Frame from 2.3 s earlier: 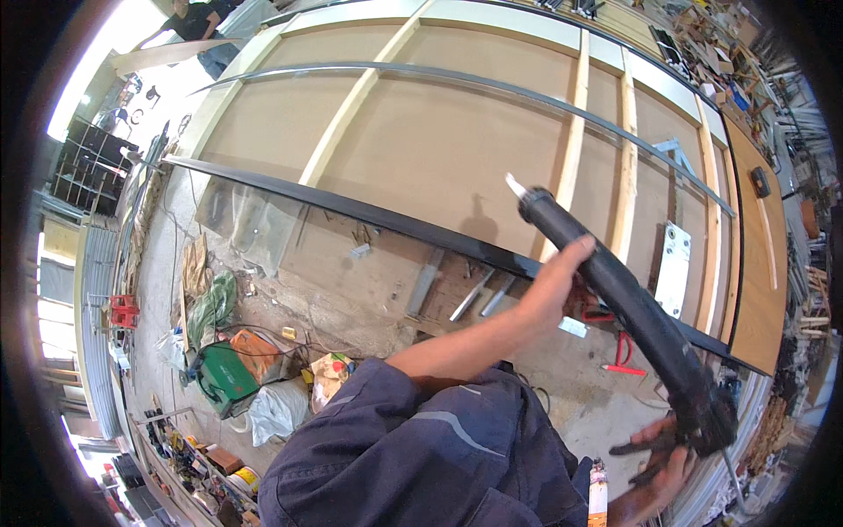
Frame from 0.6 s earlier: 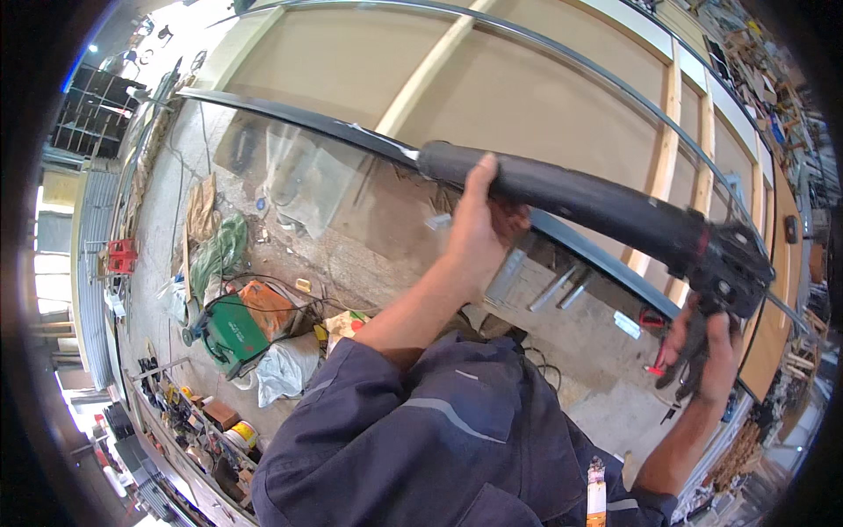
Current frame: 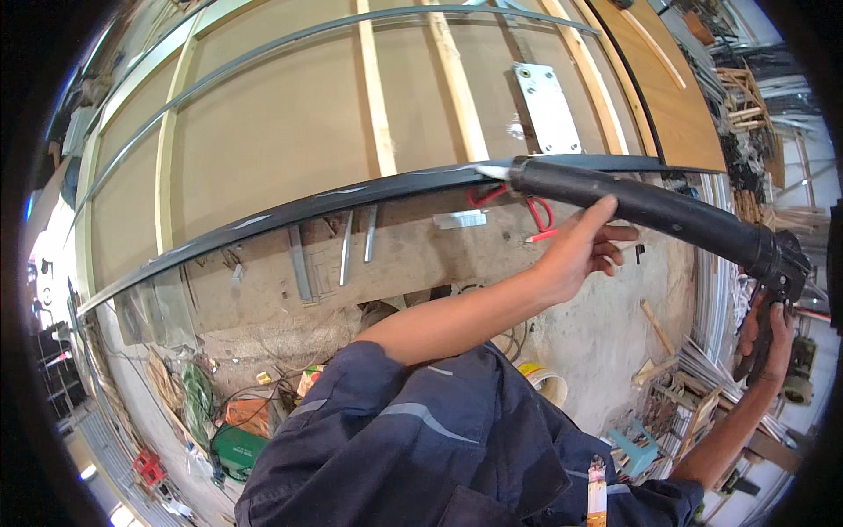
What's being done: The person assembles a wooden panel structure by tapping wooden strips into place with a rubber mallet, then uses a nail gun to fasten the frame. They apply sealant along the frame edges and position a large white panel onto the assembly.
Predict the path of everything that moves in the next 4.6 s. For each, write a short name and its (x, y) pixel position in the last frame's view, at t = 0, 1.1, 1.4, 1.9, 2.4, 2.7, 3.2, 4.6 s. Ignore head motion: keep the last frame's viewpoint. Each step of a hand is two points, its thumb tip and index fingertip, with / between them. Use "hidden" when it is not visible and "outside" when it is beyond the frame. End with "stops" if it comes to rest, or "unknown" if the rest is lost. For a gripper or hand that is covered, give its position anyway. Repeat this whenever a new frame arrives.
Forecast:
black caulking gun: (672, 215) (651, 177) (553, 108) (518, 40) (193, 172) (208, 162) (205, 173) (264, 221)
left hand: (605, 197)/(618, 217) (491, 151)/(543, 171) (368, 197)/(403, 197) (309, 329)/(315, 328) (288, 386)/(296, 392) (296, 395)/(304, 399) (265, 367)/(278, 371) (252, 380)/(260, 381)
right hand: (777, 300)/(762, 297) (793, 322)/(784, 275) (707, 239)/(701, 193) (789, 382)/(776, 279) (168, 244)/(185, 231) (182, 209)/(203, 201) (173, 207)/(198, 201) (326, 334)/(322, 316)

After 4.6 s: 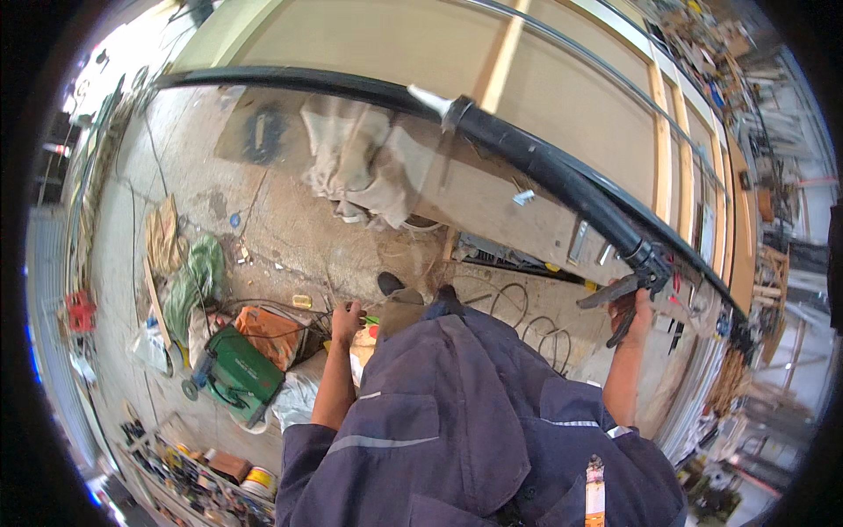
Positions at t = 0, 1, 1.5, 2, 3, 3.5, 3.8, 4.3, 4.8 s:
black caulking gun: (560, 178) (539, 177) (539, 177) hidden hidden hidden hidden hidden hidden
large white panel: hidden hidden hidden outside outside (184, 6) (183, 26) (189, 39) (185, 51)
left hand: (357, 301)/(358, 306) (327, 333)/(327, 339) (263, 326)/(271, 331) (246, 311)/(254, 322) (117, 111)/(124, 112) (89, 80)/(98, 75) (93, 78)/(96, 73) (105, 72)/(111, 72) (109, 73)/(114, 73)
right hand: (642, 289)/(627, 277) (563, 226)/(558, 226) (286, 198)/(288, 200) (198, 179)/(201, 183) (99, 63)/(109, 56) unknown

